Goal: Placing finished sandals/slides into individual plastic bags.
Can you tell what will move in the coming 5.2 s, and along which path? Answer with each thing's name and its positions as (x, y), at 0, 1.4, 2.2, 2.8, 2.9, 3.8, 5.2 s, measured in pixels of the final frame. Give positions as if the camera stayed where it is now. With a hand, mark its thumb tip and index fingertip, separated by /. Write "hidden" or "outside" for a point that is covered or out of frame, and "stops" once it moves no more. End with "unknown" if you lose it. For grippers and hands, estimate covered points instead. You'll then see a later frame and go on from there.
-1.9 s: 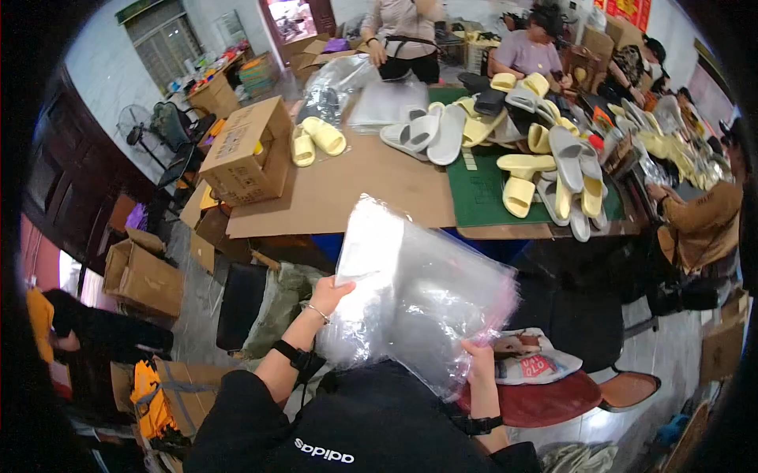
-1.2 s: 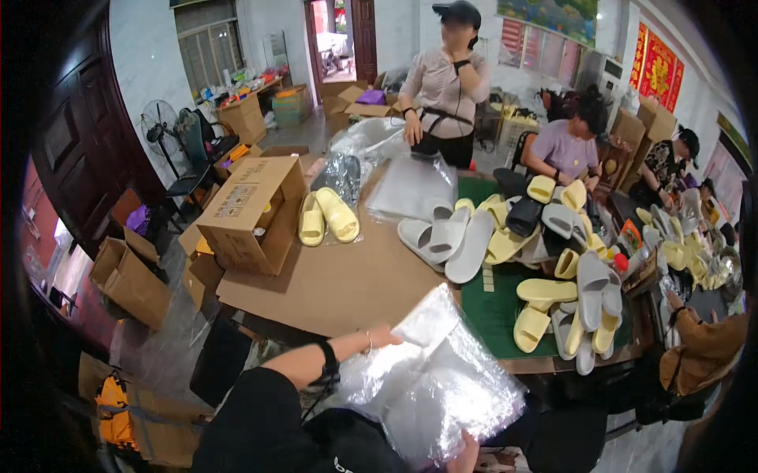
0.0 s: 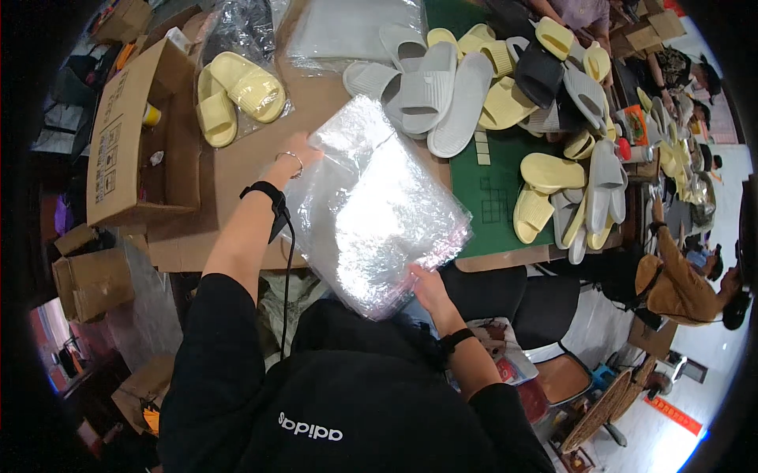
stack of clear plastic bags: (373, 210) (330, 240) (393, 211) (427, 212) (422, 208) stops
pair of yellow slides: (542, 192) (542, 192) (542, 192) (543, 184) (539, 188) (495, 197) (484, 218)
left hand: (321, 151)/(310, 133) (311, 234)/(304, 235) (327, 220)/(304, 219) (330, 212)/(305, 198) (334, 218)/(305, 197) (387, 278)/(391, 227) (378, 277)/(386, 232)
right hand: (411, 266)/(407, 257) (356, 194)/(352, 200) (429, 213)/(428, 207) (518, 211)/(538, 198) (525, 218)/(545, 202) (508, 205)/(514, 195) (525, 240)/(520, 235)

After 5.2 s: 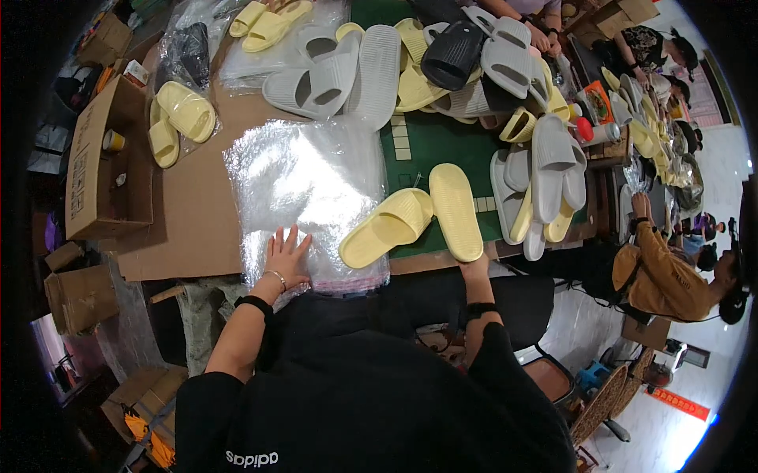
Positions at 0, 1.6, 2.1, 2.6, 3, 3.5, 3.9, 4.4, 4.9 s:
pair of yellow slides: (420, 216) (424, 200) (436, 242) (396, 331) (355, 312) (339, 278) (348, 293) (323, 269) (223, 197)
single clear plastic bag: hidden hidden hidden (311, 204) (295, 195) (286, 196) (308, 195) (316, 230) (279, 206)
left hand: (306, 282)/(310, 237) (284, 285)/(292, 251) (317, 260)/(317, 223) (323, 232)/(333, 217) (307, 210)/(319, 202) (293, 213)/(312, 206) (313, 229)/(332, 222) (322, 290)/(345, 287) (261, 244)/(236, 206)
right hand: (468, 237)/(465, 232) (424, 207)/(451, 199) (451, 248)/(462, 236) (413, 333)/(429, 322) (377, 303)/(386, 275) (348, 260)/(364, 237) (337, 260)/(357, 251) (328, 240)/(327, 219) (289, 204)/(293, 189)

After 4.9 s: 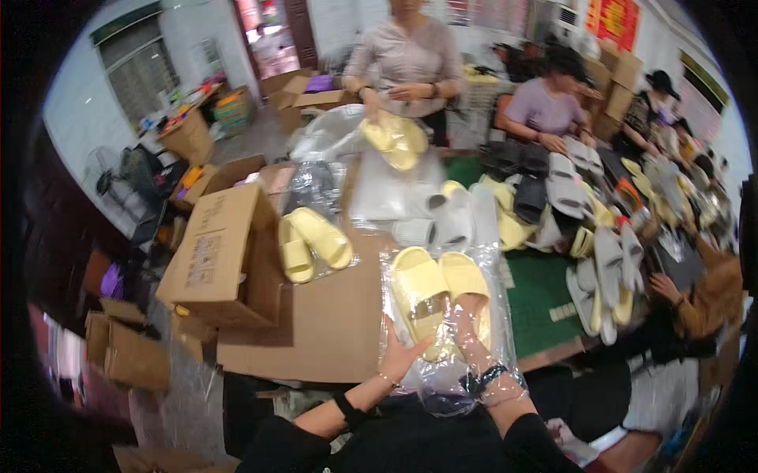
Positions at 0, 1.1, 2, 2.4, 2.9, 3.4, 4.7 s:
pair of yellow slides: (436, 296) (345, 308) (356, 306) stops
pair of gray slides: (616, 260) (616, 260) (616, 260) (613, 259) (615, 249) (559, 272) (521, 289)
single clear plastic bag: (441, 317) (344, 318) (357, 319) stops
left hand: (431, 343)/(403, 316) (331, 336)/(320, 324) (429, 366)/(435, 345) (421, 371)/(425, 344) (421, 366)/(424, 343) (426, 365)/(433, 340) (451, 381)/(450, 356)
right hand: (446, 316)/(448, 306) (539, 466)/(541, 470) unknown

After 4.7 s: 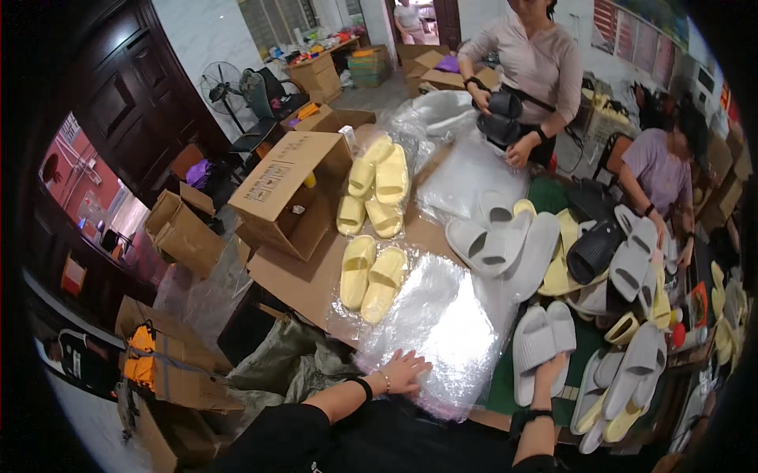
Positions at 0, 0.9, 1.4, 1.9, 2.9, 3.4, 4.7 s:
pair of gray slides: (542, 343) (480, 457) (454, 447) (450, 436) (497, 362) (490, 278) (376, 260)
single clear plastic bag: hidden (446, 333) (446, 333) (442, 334) (457, 355) (472, 297) (370, 271)
left hand: (417, 386)/(431, 365) (417, 378)/(433, 360) (417, 374)/(435, 364) (423, 366)/(433, 357) (443, 405)/(466, 395) (406, 407)/(427, 375) (348, 273)/(335, 254)
right hand: (550, 355)/(554, 347) (473, 469)/(480, 459) (463, 451)/(470, 439) (457, 443)/(469, 432) (492, 366)/(505, 358) (482, 312)/(493, 304) (446, 370)/(457, 362)

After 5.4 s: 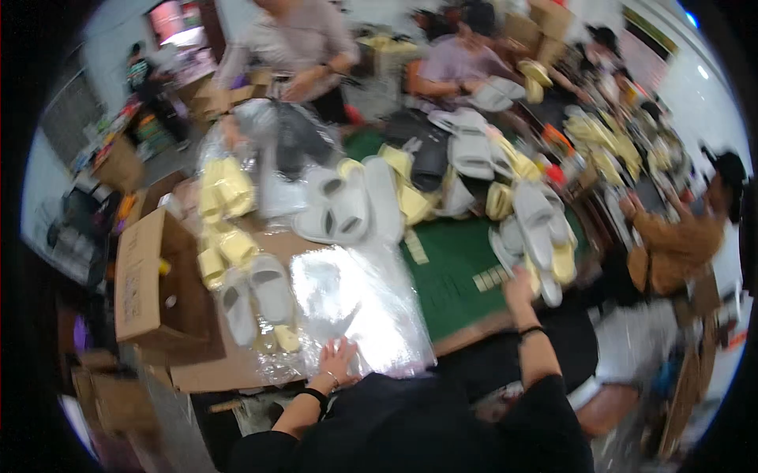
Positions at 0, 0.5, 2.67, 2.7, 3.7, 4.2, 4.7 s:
pair of gray slides: (539, 220) (523, 216) (431, 284) (429, 282) (452, 300) (437, 296) (437, 294)
right hand: (511, 278)/(511, 269) (527, 228)/(540, 218) (439, 285)/(448, 275) (438, 284)/(446, 274) (453, 302)/(467, 294) (441, 296)/(456, 287) (438, 299)/(459, 286)

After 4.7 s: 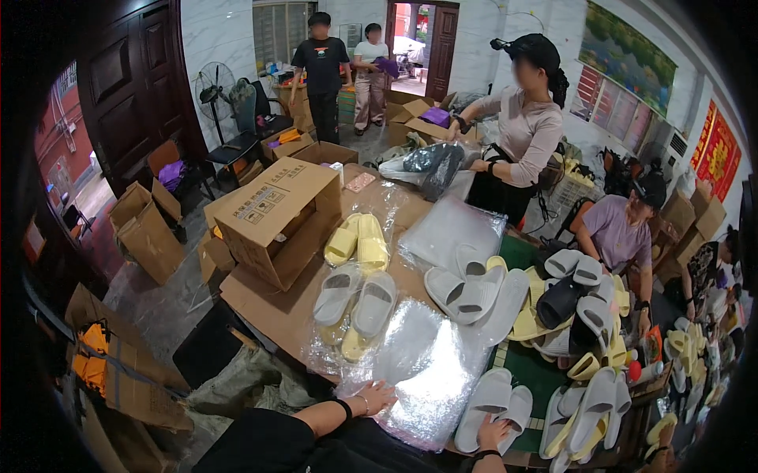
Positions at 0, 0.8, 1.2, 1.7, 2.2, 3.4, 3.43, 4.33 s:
pair of gray slides: (494, 410) (493, 411) (494, 411) (493, 406) (496, 404) (453, 464) (455, 454) (459, 463)
left hand: (383, 406)/(395, 400) (384, 407)/(396, 399) (385, 406)/(396, 400) (386, 406)/(396, 399) (389, 387)/(389, 385) (384, 419)/(405, 403) (387, 421)/(408, 406) (415, 386)/(423, 386)
right hand: (488, 415)/(509, 418) (488, 415)/(508, 419) (488, 416)/(509, 420) (494, 411)/(511, 414) (497, 413)/(506, 405) (445, 430)/(455, 420) (439, 417)/(448, 407) outside/(477, 464)

